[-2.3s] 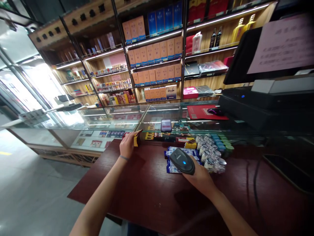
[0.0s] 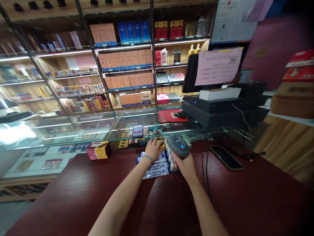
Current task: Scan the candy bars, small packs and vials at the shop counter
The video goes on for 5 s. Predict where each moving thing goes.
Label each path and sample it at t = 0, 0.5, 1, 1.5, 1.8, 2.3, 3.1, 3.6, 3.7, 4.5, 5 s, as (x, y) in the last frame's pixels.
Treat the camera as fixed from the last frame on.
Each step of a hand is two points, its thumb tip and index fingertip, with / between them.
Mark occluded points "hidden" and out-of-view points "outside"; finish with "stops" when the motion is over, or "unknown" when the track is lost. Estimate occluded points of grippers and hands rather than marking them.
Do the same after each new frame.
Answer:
dark gray barcode scanner: (179, 146) (179, 146) (169, 151) (147, 170) (146, 172) (147, 171) (150, 167) (151, 166) (151, 166) (163, 154) (179, 146)
yellow and red candy pack: (158, 141) (158, 141) (122, 148) (114, 151) (115, 150) (115, 151) (99, 144) (101, 144) (101, 144) (99, 144) (98, 143)
left hand: (162, 150)/(163, 142) (157, 147)/(161, 143) (119, 150)/(118, 149) (112, 154)/(111, 153) (112, 154)/(110, 153) (112, 154)/(110, 155) (97, 151)/(102, 147) (101, 151)/(105, 144) (101, 151)/(105, 144) (111, 151)/(111, 142) (155, 151)/(158, 144)
right hand: (172, 151)/(174, 147) (171, 151)/(174, 146) (162, 160)/(164, 153) (148, 178)/(148, 163) (148, 182)/(146, 168) (149, 180)/(148, 166) (151, 176)/(150, 165) (151, 175)/(151, 162) (151, 175)/(151, 162) (160, 163)/(162, 152) (172, 151)/(174, 153)

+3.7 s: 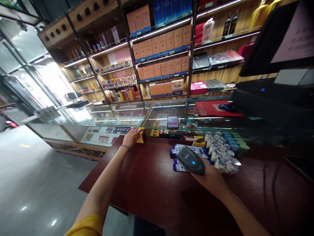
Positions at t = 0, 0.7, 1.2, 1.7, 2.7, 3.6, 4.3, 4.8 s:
dark gray barcode scanner: (190, 161) (207, 151) (236, 146) (236, 145) hidden (184, 167) stops
yellow and red candy pack: hidden hidden hidden (201, 138) (158, 136) (149, 139) stops
left hand: (139, 136)/(142, 130) (148, 138)/(148, 129) (193, 146)/(198, 139) (202, 146)/(204, 142) (154, 139)/(152, 140) (146, 142)/(145, 141) stops
right hand: (192, 170)/(191, 157) (204, 160)/(205, 149) (224, 151)/(226, 153) (225, 150)/(226, 151) unknown

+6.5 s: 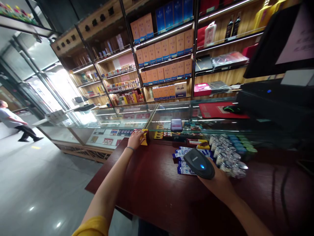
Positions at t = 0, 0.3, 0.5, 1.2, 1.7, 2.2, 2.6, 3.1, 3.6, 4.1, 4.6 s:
dark gray barcode scanner: (199, 164) (199, 164) (201, 161) (242, 150) (244, 150) (237, 150) (228, 152) (198, 162) (188, 169) (189, 170) (194, 164)
yellow and red candy pack: hidden hidden hidden hidden (203, 142) (197, 139) (169, 136) (155, 141) (155, 141) (155, 141) (149, 138)
left hand: (143, 138)/(145, 132) (144, 138)/(146, 132) (146, 137)/(145, 132) (199, 146)/(203, 143) (204, 147)/(207, 147) (196, 143)/(200, 141) (167, 139)/(166, 138) (153, 143)/(152, 143) (153, 144)/(152, 144) (152, 144)/(152, 143) (147, 141)/(145, 141)
right hand: (199, 171)/(198, 160) (198, 171)/(198, 159) (199, 169)/(199, 157) (227, 154)/(231, 161) (230, 153)/(233, 162) (224, 154)/(227, 160) (216, 157)/(218, 157) (197, 170)/(197, 159) (191, 179)/(187, 162) (191, 178)/(188, 165) (195, 172)/(193, 161)

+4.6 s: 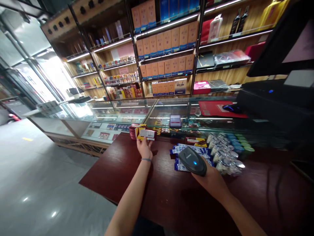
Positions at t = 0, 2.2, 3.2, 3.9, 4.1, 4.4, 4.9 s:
dark gray barcode scanner: (192, 161) hidden (240, 148) (224, 150) (220, 151) (213, 153) (214, 154)
yellow and red candy pack: (147, 134) (138, 125) stops
blue and white candy bar: hidden hidden hidden (165, 141) (164, 149) (165, 151) (166, 148)
left hand: (145, 136)/(143, 136) (184, 143)/(183, 136) (198, 153)/(200, 155) (157, 131)/(155, 130) (156, 137)/(157, 136) (157, 137)/(161, 135) (166, 142)/(164, 135)

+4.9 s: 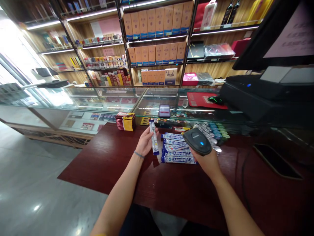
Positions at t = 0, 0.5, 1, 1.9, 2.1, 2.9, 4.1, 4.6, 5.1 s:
dark gray barcode scanner: (198, 141) (192, 144) (176, 153) (180, 148) (180, 148) (182, 148) (203, 137) (192, 143) (181, 148)
blue and white candy bar: (154, 137) (154, 142) (150, 142) (135, 133) (127, 140) (123, 133) stops
blue and white candy bar: hidden hidden hidden hidden hidden hidden (185, 148) (165, 135) (158, 135)
left hand: (154, 132)/(153, 125) (157, 135)/(159, 131) (153, 145)/(156, 133) (133, 139)/(134, 132) (126, 140)/(128, 138) (127, 137)/(129, 132) (180, 152)/(181, 147) (165, 136)/(165, 134) (159, 137)/(160, 135)
right hand: (189, 147)/(192, 142) (188, 152)/(189, 142) (179, 163)/(177, 151) (179, 156)/(180, 146) (180, 156)/(180, 145) (180, 155)/(181, 145) (196, 144)/(196, 136) unknown

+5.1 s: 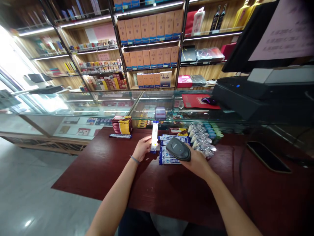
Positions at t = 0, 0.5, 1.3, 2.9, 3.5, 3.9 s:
dark gray barcode scanner: (178, 149) (180, 147) (183, 146) hidden (202, 137) (197, 138)
blue and white candy bar: (155, 137) (150, 135) (120, 142) stops
blue and white candy bar: hidden hidden hidden (176, 149) (172, 142) (159, 139)
left hand: (156, 139)/(157, 137) (151, 137)/(151, 134) (116, 144)/(119, 142) (173, 154)/(175, 148) (171, 144)/(172, 140) (158, 135)/(160, 137)

